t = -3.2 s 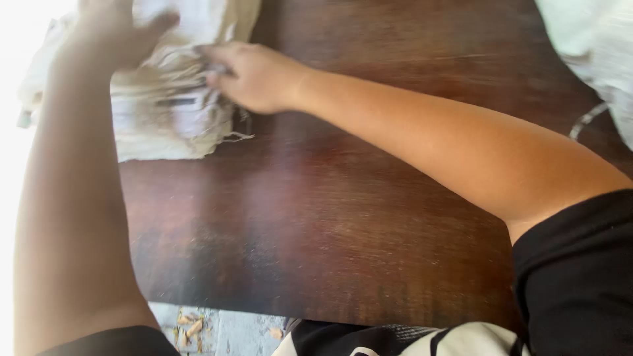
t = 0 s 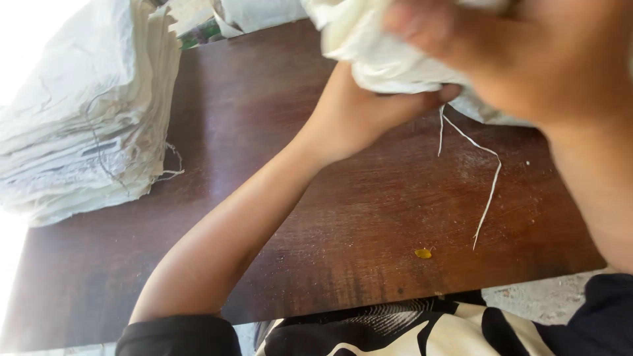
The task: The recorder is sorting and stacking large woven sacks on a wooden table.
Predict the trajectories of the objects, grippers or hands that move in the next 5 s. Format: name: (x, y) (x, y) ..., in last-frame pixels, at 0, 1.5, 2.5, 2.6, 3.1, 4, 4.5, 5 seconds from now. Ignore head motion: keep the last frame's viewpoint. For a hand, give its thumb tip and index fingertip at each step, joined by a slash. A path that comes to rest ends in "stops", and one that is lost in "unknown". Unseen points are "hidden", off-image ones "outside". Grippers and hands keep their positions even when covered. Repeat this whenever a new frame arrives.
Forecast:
white woven sack with blue print: (396, 44) (297, 132) (314, 121) (314, 122) (310, 111) (290, 101) (306, 118) (313, 109)
left hand: (432, 104)/(432, 56) (231, 125)/(228, 93) (228, 121)/(213, 101) (226, 120)/(216, 102) (210, 115)/(205, 103) (296, 217)/(321, 204) (253, 146)/(239, 120) (244, 139)/(241, 131)
right hand: (418, 64)/(413, 15) (370, 127)/(358, 105) (411, 111)/(395, 88) (401, 117)/(406, 84) (434, 82)/(426, 51) (382, 135)/(359, 116) (347, 186)/(320, 123) (423, 112)/(371, 119)

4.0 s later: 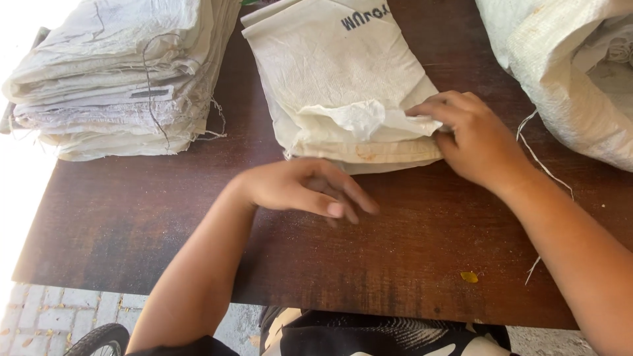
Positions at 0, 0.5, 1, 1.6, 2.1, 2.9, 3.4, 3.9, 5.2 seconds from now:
white woven sack with blue print: (341, 84) (360, 106) (364, 98) (362, 98) (359, 105) (378, 143) (373, 137) stops
left hand: (343, 207)/(364, 198) (293, 125)/(283, 94) (287, 115)/(285, 106) (240, 82)/(242, 61) (343, 159)/(321, 95) (327, 183)/(324, 157) (309, 172)/(310, 122) (310, 168)/(310, 122) (316, 160)/(312, 113)
right hand: (432, 139)/(413, 114) (390, 184)/(371, 113) (477, 123)/(418, 120) (361, 169)/(352, 89) unknown

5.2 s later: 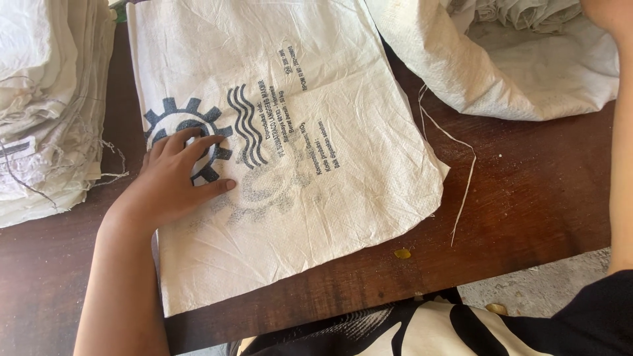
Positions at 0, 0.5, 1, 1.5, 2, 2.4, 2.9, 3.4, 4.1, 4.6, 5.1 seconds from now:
white woven sack with blue print: hidden hidden hidden hidden hidden (553, 30) (412, 78) (310, 111) (220, 122) (226, 124) (280, 152)
left hand: (233, 189)/(217, 139) (233, 189)/(217, 139) (231, 189)/(214, 137) (231, 187)/(218, 138) (235, 188)/(221, 140) (234, 186)/(220, 137) (233, 187)/(221, 141) (240, 182)/(224, 132) (181, 139)/(170, 107) (175, 137)/(166, 104) (206, 188)/(218, 171)

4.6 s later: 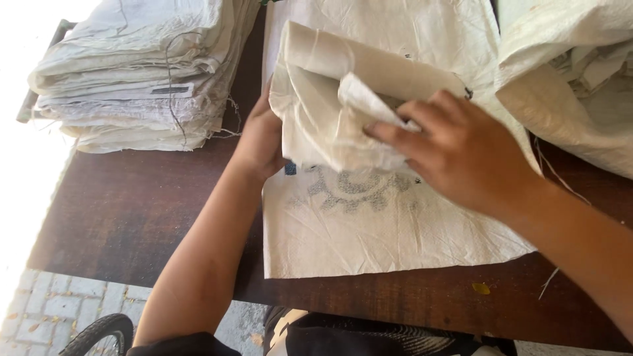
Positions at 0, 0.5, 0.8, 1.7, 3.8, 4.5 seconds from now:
white woven sack with blue print: (356, 99) (396, 139) (398, 128) (384, 120) (403, 124) (409, 130)
left hand: (305, 100)/(302, 68) (314, 154)/(331, 141) (322, 111)/(314, 82) (274, 77)/(261, 37) (305, 95)/(294, 85) (279, 78)/(275, 74)
right hand: (399, 155)/(377, 126) (386, 224)/(373, 165) (395, 251)/(372, 208) (409, 46)/(412, 16) (315, 88)/(324, 51) (393, 112)/(397, 74)

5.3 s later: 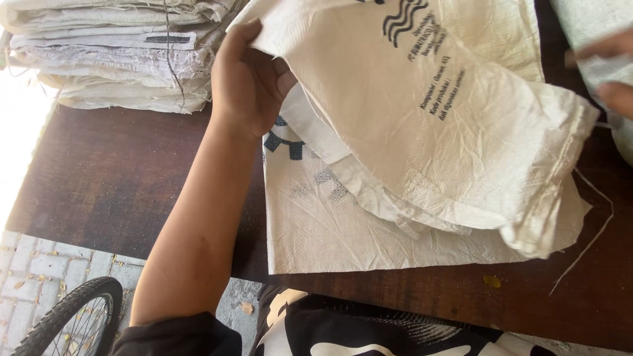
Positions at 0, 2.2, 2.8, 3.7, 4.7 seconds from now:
white woven sack with blue print: (435, 114) (437, 145) (404, 137) (413, 124) (420, 130)
left hand: (253, 24)/(285, 21) (320, 120)/(308, 101) (274, 96)/(273, 73) (278, 80)/(289, 56) (271, 81)/(286, 65)

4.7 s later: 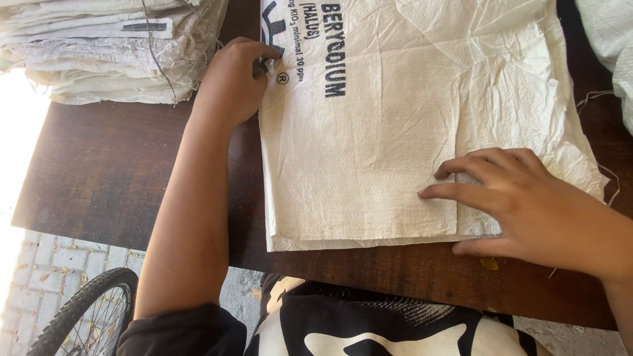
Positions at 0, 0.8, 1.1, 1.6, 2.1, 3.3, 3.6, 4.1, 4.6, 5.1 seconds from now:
white woven sack with blue print: hidden hidden hidden (407, 90) (397, 12) (405, 19) (418, 34) (407, 97) (433, 139) (446, 137)
white woven sack with blue print: (415, 119) (414, 101) (409, 105) (416, 13) hidden hidden hidden hidden hidden hidden
left hand: (259, 71)/(274, 53) (250, 143)/(284, 117) (260, 145)/(280, 117) (250, 103)/(256, 97) (236, 35)/(232, 25) (280, 39)/outside (290, 48)/(262, 19) (260, 16)/outside outside (359, 139)/(346, 81)
right hand: (455, 247)/(436, 197) (472, 206)/(458, 195) (466, 216)/(452, 200) unknown

